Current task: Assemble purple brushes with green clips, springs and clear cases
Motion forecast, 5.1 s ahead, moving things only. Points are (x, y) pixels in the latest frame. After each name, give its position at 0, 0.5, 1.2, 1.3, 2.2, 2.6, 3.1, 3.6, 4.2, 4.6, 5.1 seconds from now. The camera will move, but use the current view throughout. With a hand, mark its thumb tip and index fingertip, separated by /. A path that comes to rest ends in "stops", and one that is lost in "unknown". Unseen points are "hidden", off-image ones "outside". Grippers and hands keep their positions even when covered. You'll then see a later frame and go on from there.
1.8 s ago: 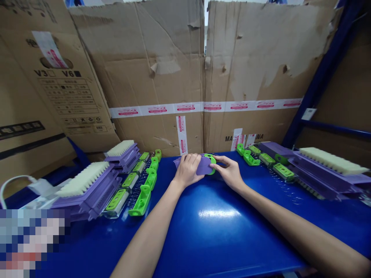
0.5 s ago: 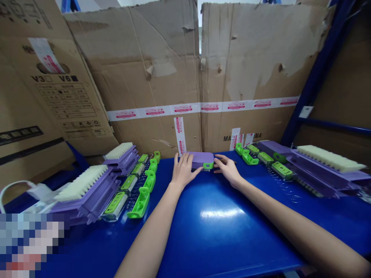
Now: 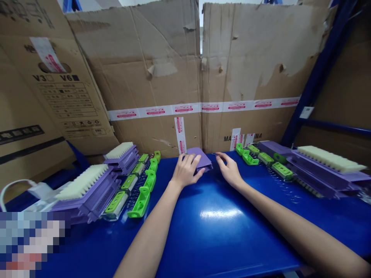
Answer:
purple brush with white bristles: (199, 159) (200, 160) (198, 159) (197, 158) (193, 156) (189, 155) (185, 151) stops
green plastic clip: hidden hidden (192, 167) (191, 167) hidden hidden (178, 155) stops
flat green slotted plate: (282, 168) (282, 168) (282, 168) (282, 168) hidden hidden hidden (213, 172) (185, 161) (181, 157) (194, 160)
clear plastic case: (282, 173) (282, 173) (282, 173) (282, 173) hidden hidden (206, 172) (213, 175) hidden hidden hidden
metal coil spring: hidden hidden hidden hidden hidden hidden hidden hidden hidden (244, 177) (204, 166)
left hand: (203, 169)/(200, 157) (197, 166)/(196, 156) (198, 164)/(193, 157) (197, 163)/(192, 158) (191, 160)/(185, 153) (189, 161)/(185, 160) (188, 161)/(182, 153) (212, 175)/(210, 171) (183, 162)/(181, 165) (181, 157)/(181, 161) (192, 161)/(192, 162)
right hand: (217, 156)/(214, 153) (214, 159)/(212, 153) (228, 153)/(227, 153) (234, 153)/(234, 153) (274, 165)/(269, 163) (266, 160)/(257, 157) (218, 176)/(211, 177) (235, 160)/(234, 160) (267, 177)/(267, 175) (248, 184)/(238, 172) (205, 164)/(205, 155)

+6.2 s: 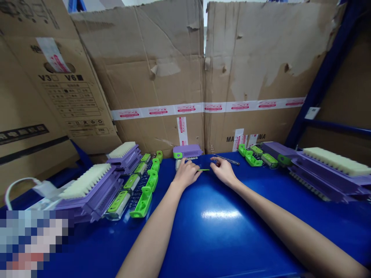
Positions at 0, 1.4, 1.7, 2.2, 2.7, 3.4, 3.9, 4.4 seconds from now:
metal coil spring: (214, 157) (219, 161) (219, 161) (219, 161) (218, 161) (214, 165) stops
left hand: (201, 171)/(199, 171) (204, 163)/(203, 159) (204, 163)/(201, 158) (203, 162)/(202, 158) (202, 162)/(201, 157) (204, 172)/(201, 155) (203, 174)/(206, 164) (204, 173)/(205, 162)
right hand: (212, 163)/(209, 159) (207, 165)/(207, 160) (206, 166)/(207, 160) (206, 166)/(207, 160) (206, 165)/(206, 160) (204, 169)/(203, 165) stops

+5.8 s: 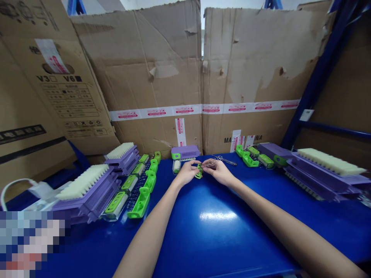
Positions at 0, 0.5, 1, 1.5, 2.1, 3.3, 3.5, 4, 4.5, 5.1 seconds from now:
flat green slotted plate: (199, 171) (198, 170) (199, 172) (200, 172) (197, 173) (200, 170) (201, 169) (200, 166) (204, 167) (213, 154)
metal coil spring: (212, 164) (211, 165) (210, 170) (209, 169) (204, 169) (212, 167) (213, 166) (216, 164) (216, 150) (202, 159)
left hand: (203, 170)/(202, 164) (202, 168)/(201, 163) (202, 169)/(202, 163) (202, 172)/(203, 162) (203, 174)/(203, 163) (203, 181)/(201, 163) (205, 178)/(201, 162) (200, 171)/(202, 162) stops
right hand: (202, 169)/(202, 167) (202, 169)/(201, 166) (201, 172)/(198, 168) (201, 171)/(198, 168) (202, 171)/(197, 168) (202, 170)/(201, 166) (202, 168)/(202, 165) (202, 166)/(205, 163) (201, 167)/(202, 160) (212, 156)/(215, 153)

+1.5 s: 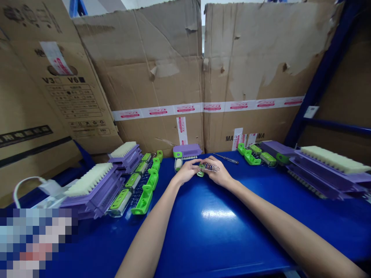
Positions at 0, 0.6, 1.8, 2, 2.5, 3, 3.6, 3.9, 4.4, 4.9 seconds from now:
flat green slotted plate: (201, 170) (199, 171) (202, 168) (202, 167) (202, 165) (206, 165) (215, 152) (224, 151) (229, 151) (234, 152)
clear plastic case: (178, 164) (178, 164) (178, 164) (178, 164) (178, 164) (178, 164) (178, 164) (172, 166) stops
metal coil spring: (211, 167) (205, 167) (214, 166) (214, 164) (218, 162) (217, 148) (203, 157) (210, 156) (215, 153) (220, 152)
left hand: (204, 170)/(204, 161) (204, 172)/(205, 162) (204, 179)/(203, 161) (206, 176)/(202, 160) (201, 169)/(203, 160) (205, 167)/(200, 161) (202, 167)/(203, 166) (190, 163)/(188, 161) (186, 163)/(184, 150) (183, 162)/(186, 154)
right hand: (202, 169)/(199, 166) (204, 169)/(198, 166) (203, 168)/(202, 165) (204, 166)/(204, 163) (204, 164)/(206, 161) (203, 165)/(204, 158) (214, 154)/(216, 151) (223, 150)/(226, 150) (228, 148)/(231, 151) (233, 148)/(237, 150)

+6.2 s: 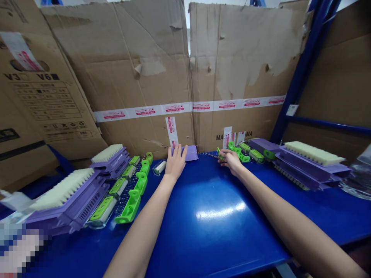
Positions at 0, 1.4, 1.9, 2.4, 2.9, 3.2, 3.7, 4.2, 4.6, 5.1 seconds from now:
purple brush with white bristles: (187, 154) (193, 158) (189, 156) (192, 155) stops
flat green slotted plate: (220, 154) (191, 162) (198, 157) (196, 158) (195, 158) stops
left hand: (184, 160)/(186, 146) (195, 164)/(191, 157) (194, 162)/(190, 153) stops
right hand: (219, 153)/(219, 151) (198, 165)/(191, 159) (202, 160)/(196, 153) (201, 161)/(195, 154) (200, 161)/(195, 154) (200, 161)/(194, 155) (199, 163)/(192, 157) (199, 163)/(193, 160) stops

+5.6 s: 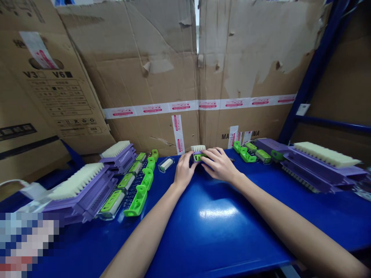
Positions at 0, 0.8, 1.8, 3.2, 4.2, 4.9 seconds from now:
purple brush with white bristles: (198, 152) (208, 157) (204, 162) stops
flat green slotted plate: (198, 158) (207, 161) (202, 166) (196, 168) hidden hidden
clear plastic case: (166, 164) (166, 164) (174, 162) (183, 164) (185, 162) (189, 164)
left hand: (197, 160)/(195, 152) (203, 166)/(200, 153) (177, 150)/(175, 155) (197, 158)/(187, 159) (188, 158)/(186, 153) (195, 163)/(191, 158)
right hand: (204, 165)/(200, 160) (207, 166)/(214, 139) (212, 165)/(206, 146) (211, 165)/(202, 148) (207, 172)/(202, 150) (205, 171)/(204, 149)

